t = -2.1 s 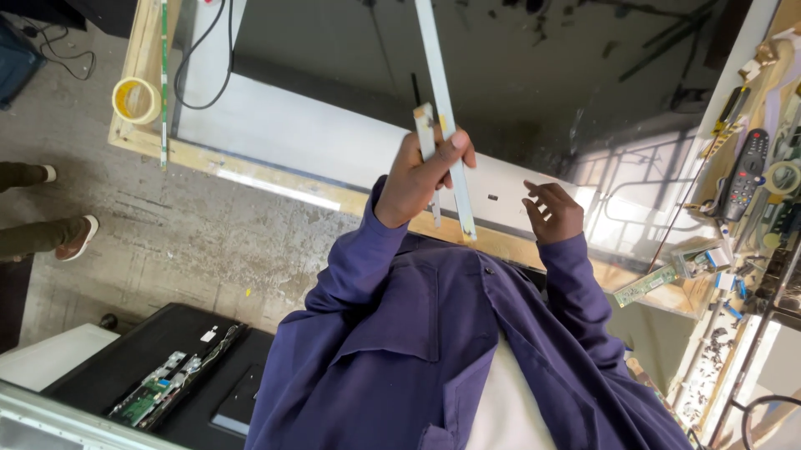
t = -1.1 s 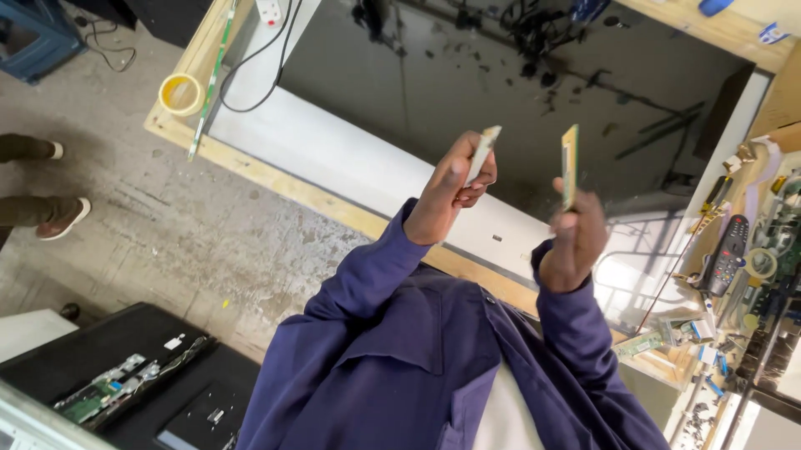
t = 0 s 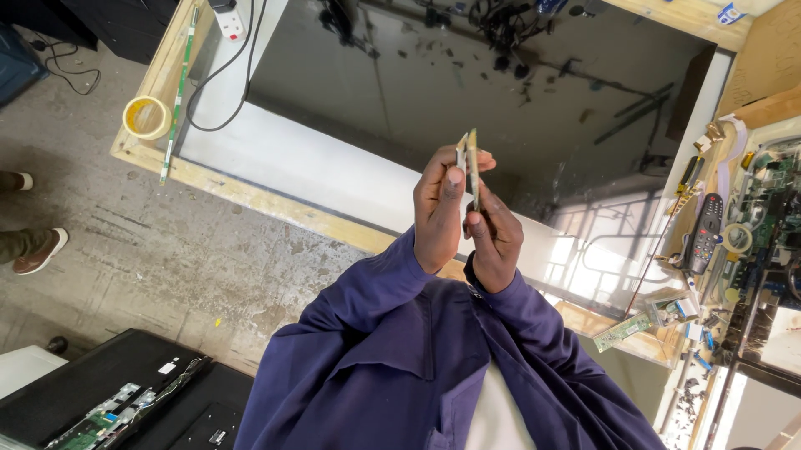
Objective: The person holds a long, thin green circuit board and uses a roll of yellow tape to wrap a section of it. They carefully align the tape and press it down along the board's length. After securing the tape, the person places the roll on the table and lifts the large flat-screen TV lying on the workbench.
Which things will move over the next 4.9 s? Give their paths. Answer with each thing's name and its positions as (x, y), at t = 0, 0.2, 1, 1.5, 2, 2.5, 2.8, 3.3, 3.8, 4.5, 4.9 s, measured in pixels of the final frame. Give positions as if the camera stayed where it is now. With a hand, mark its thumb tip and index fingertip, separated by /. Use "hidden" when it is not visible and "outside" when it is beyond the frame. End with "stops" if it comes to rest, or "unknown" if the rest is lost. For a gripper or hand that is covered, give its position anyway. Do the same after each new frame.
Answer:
long thin green circuit board strips: (471, 175) (470, 178) (475, 190) (471, 190) (474, 191) (471, 203) (469, 200) (467, 202) (464, 201) (469, 205) (413, 170)
left hand: (449, 172)/(482, 164) (454, 177)/(484, 163) (459, 186)/(492, 182) (456, 188)/(489, 195) (436, 185)/(489, 164) (449, 190)/(483, 184) (453, 196)/(478, 196) (454, 196)/(478, 192) (447, 190)/(476, 176) (457, 199)/(482, 173) (339, 119)/(360, 98)
right hand: (474, 213)/(478, 182) (471, 211)/(479, 183) (474, 212)/(482, 184) (474, 213)/(480, 197) (478, 220)/(487, 195) (476, 225)/(477, 206) (480, 224)/(476, 205) (474, 227)/(474, 205) (474, 232)/(484, 211) (469, 230)/(477, 216) (462, 226)/(459, 213)

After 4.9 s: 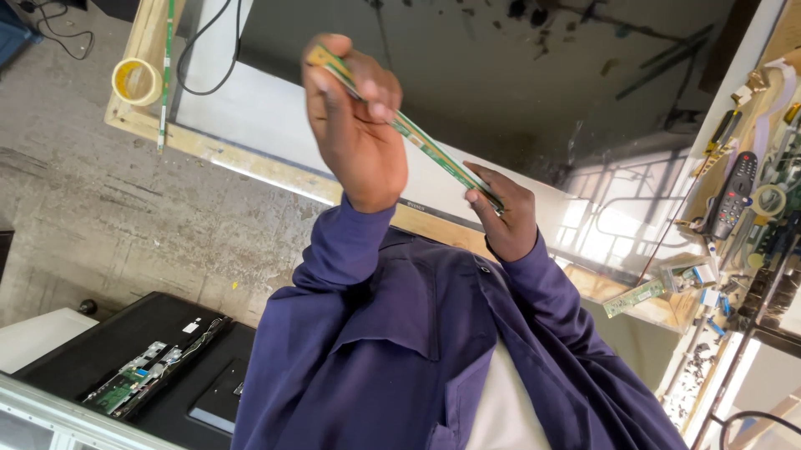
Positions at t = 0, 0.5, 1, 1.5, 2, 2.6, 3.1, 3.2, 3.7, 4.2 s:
long thin green circuit board strips: (413, 132) (406, 94) (416, 103) (426, 109) (426, 111) (429, 115) stops
left hand: (324, 75)/(347, 49) (374, 78)/(408, 43) (400, 112)/(434, 99) (408, 120)/(445, 104) (406, 123)/(441, 100) (408, 128)/(444, 100) (413, 133)/(451, 107) stops

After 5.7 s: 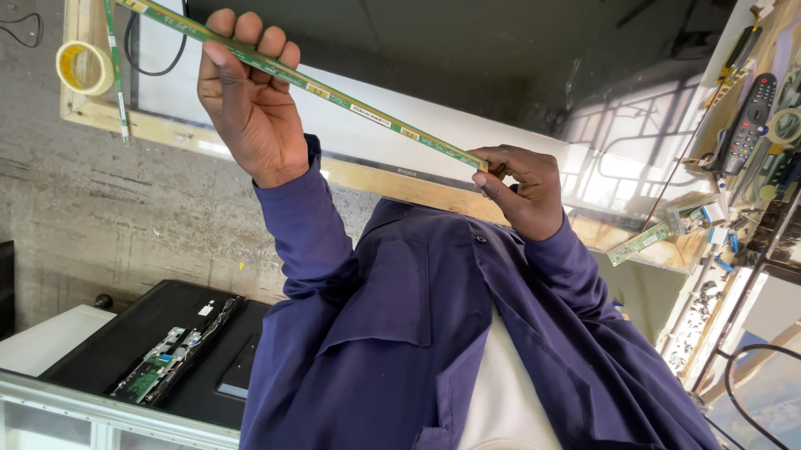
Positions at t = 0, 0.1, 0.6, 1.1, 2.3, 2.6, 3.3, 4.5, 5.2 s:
long thin green circuit board strips: (300, 81) (301, 82) (270, 98) (256, 117) (473, 150) (491, 135) (467, 111) (329, 155) (389, 162)
roll of yellow masking tape: (84, 67) (84, 67) (84, 67) (84, 67) (84, 67) (84, 67) (429, 123) (416, 139) (448, 143)
left hand: (214, 61)/(224, 21) (213, 61)/(223, 22) (192, 92)/(189, 48) (159, 100)/(154, 81) (170, 84)/(167, 58) (111, 105)/(105, 81) (431, 147)/(431, 145) (329, 165)/(346, 158) (416, 162)/(416, 146)
right hand: (474, 175)/(471, 156) (471, 180)/(472, 157) (477, 191)/(479, 167) (471, 190)/(469, 165) (487, 150)/(473, 136) (502, 133)/(495, 120) (471, 122)/(450, 111) (435, 153)/(426, 152) (461, 181)/(457, 172)

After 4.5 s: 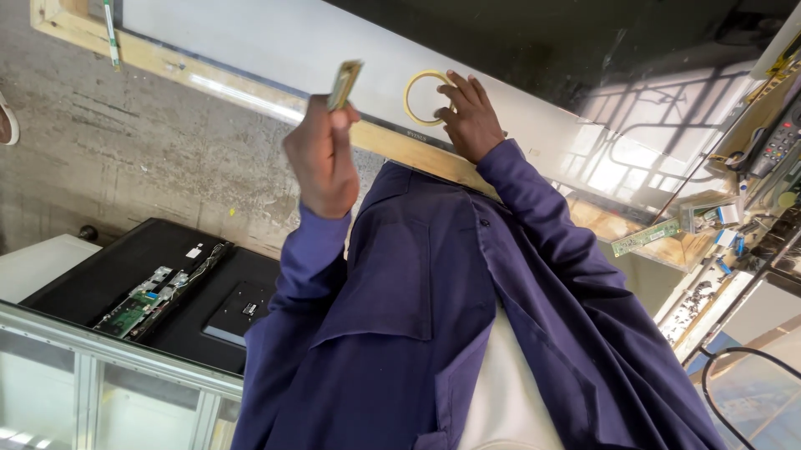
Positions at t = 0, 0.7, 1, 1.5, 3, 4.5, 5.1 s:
long thin green circuit board strips: (335, 106) (404, 124) (407, 134) (422, 125) (439, 107) (453, 105) (447, 110)
roll of yellow masking tape: (431, 98) (471, 108) (472, 114) (474, 124) (493, 122) (500, 126) (499, 125)
left hand: (335, 119)/(355, 112) (435, 127)/(437, 108) (445, 126)/(445, 109) (440, 115)/(450, 114) (433, 101)/(444, 103) (442, 92)/(450, 105) (438, 98)/(447, 105)
right hand: (450, 116)/(440, 114) (480, 153)/(476, 143) (485, 158)/(478, 149) (481, 170)/(481, 158) (499, 168)/(504, 146) (506, 172)/(510, 150) (502, 167)/(507, 146)

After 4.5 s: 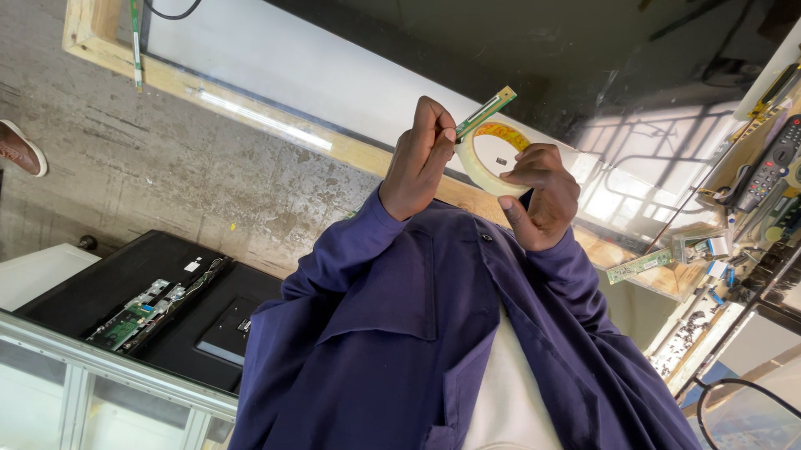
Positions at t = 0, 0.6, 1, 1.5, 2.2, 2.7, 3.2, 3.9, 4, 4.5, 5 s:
left hand: (443, 124)/(450, 136) (439, 129)/(447, 135) (440, 128)/(447, 131) (451, 133)/(451, 137) (457, 146)/(449, 136) (457, 141)/(457, 139) (457, 139)/(462, 144) (468, 154)/(463, 138) (467, 150)/(463, 138) (463, 142)/(470, 137) (456, 146)/(465, 143)
right hand: (501, 198)/(505, 178) (497, 193)/(502, 174) (495, 192)/(500, 173) (499, 189)/(505, 171) (502, 181)/(505, 166) (506, 184)/(509, 169) stops

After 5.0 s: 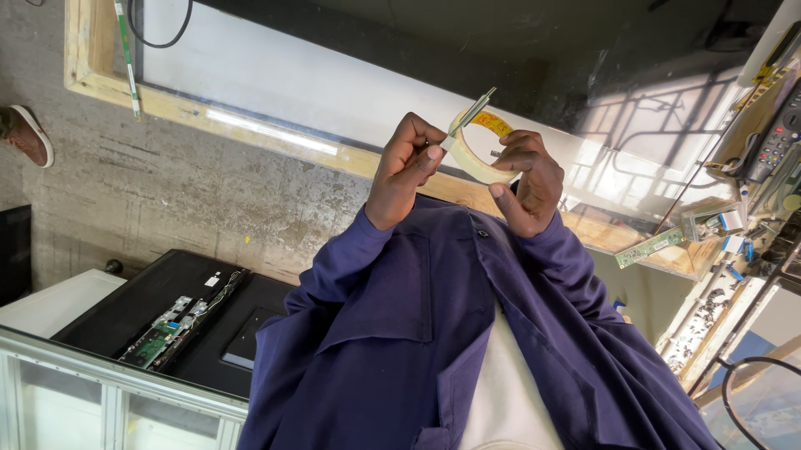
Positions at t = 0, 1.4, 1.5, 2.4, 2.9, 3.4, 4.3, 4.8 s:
long thin green circuit board strips: (446, 140) (462, 146) (462, 146) (462, 138) (464, 139) (468, 142) (448, 141) (420, 142)
roll of yellow masking tape: (483, 146) (497, 141) (499, 139) (502, 144) (494, 132) (488, 134) (472, 137) (456, 164)
left hand: (435, 148)/(444, 144) (447, 141)/(455, 139) (447, 140)/(461, 138) (446, 146)/(461, 135) (455, 150)/(462, 146) (459, 140)/(463, 147) (434, 135)/(461, 140) (405, 153)/(442, 141)
right hand: (490, 185)/(497, 169) (499, 178)/(508, 165) (499, 177)/(510, 165) (485, 174)/(503, 164) (490, 166)/(504, 158) (468, 152)/(476, 161) (478, 154)/(461, 157) (428, 183)/(426, 182)

